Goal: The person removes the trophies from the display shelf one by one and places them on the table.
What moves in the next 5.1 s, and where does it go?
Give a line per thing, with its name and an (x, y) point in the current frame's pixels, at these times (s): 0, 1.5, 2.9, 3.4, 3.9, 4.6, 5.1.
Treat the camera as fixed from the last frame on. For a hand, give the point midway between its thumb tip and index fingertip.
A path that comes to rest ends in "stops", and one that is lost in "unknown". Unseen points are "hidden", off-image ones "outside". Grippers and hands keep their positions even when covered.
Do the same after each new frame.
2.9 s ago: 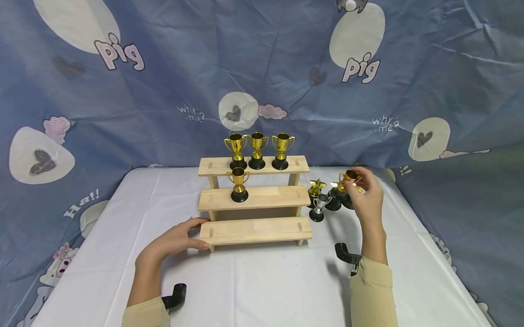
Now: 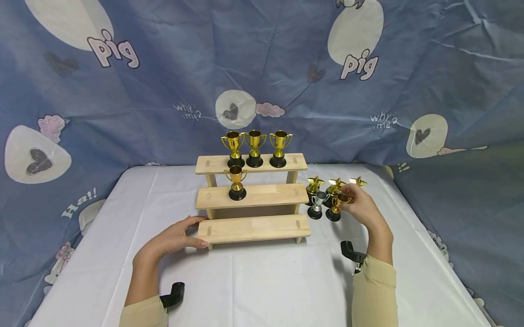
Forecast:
right hand: (334, 198) (307, 182) (266, 179) (250, 175) (237, 174) (227, 175) (234, 176)

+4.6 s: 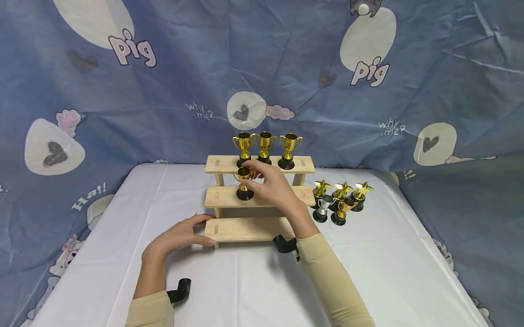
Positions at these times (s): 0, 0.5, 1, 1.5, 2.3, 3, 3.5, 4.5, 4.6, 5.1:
bronze cup trophy: (245, 183) (250, 186) (262, 186) (273, 188) (303, 188) (337, 185) (352, 186) (374, 187) (375, 189) (370, 198)
right hand: (236, 174) (244, 176) (257, 175) (270, 177) (301, 178) (335, 177) (353, 176) (376, 179) (376, 179) (368, 190)

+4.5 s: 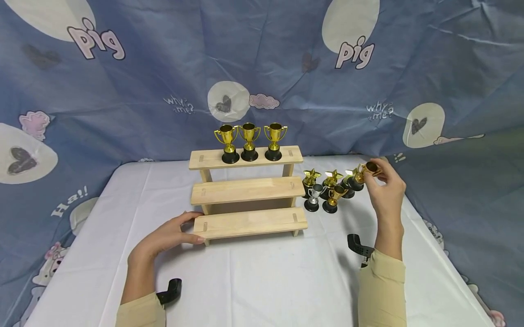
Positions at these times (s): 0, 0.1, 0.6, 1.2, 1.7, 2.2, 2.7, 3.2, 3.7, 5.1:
bronze cup trophy: (362, 176) (362, 178) (358, 188) (350, 199) (350, 201) stops
right hand: (364, 166) (365, 167) (357, 177) (351, 187) (351, 189) (352, 187) (351, 178) (342, 174) (324, 167) (292, 152)

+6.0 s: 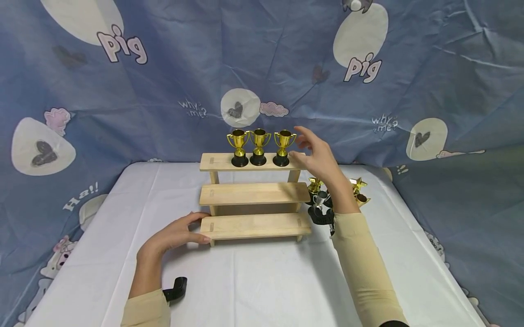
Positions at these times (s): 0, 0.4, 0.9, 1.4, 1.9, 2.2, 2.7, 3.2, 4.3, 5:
gold cup trophy: (282, 148) (282, 148) (283, 148) (284, 149) (286, 150) (291, 155) (300, 159) (311, 161) (321, 181) (325, 193)
right hand: (286, 140) (283, 137) (278, 138) (279, 137) (284, 139) (287, 142) (297, 146) (308, 148) (318, 170) (320, 182)

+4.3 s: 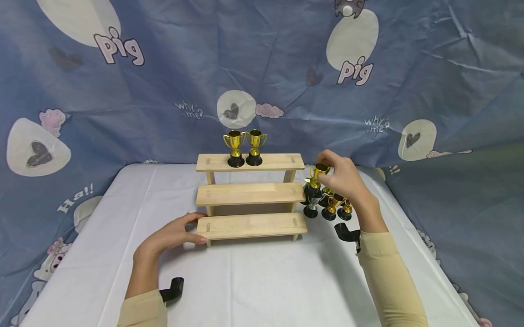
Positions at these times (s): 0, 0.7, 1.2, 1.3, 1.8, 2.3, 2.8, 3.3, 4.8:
gold cup trophy: (316, 181) (319, 192) (319, 201) (319, 202) (319, 209) (317, 214) stops
right hand: (312, 169) (315, 182) (315, 189) (314, 191) (314, 200) (313, 207) (312, 209) (314, 209) (311, 205)

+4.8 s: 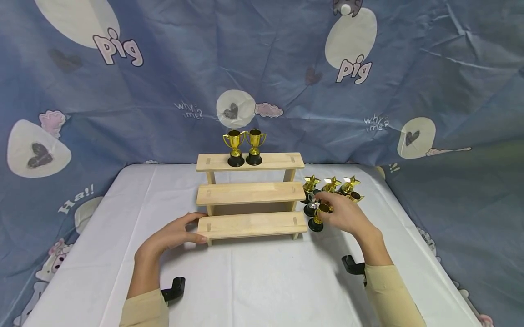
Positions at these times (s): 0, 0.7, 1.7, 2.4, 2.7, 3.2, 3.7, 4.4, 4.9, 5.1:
right hand: (311, 204) (304, 194) (287, 173) (276, 162) (270, 157) (261, 144) (255, 139) (248, 135) stops

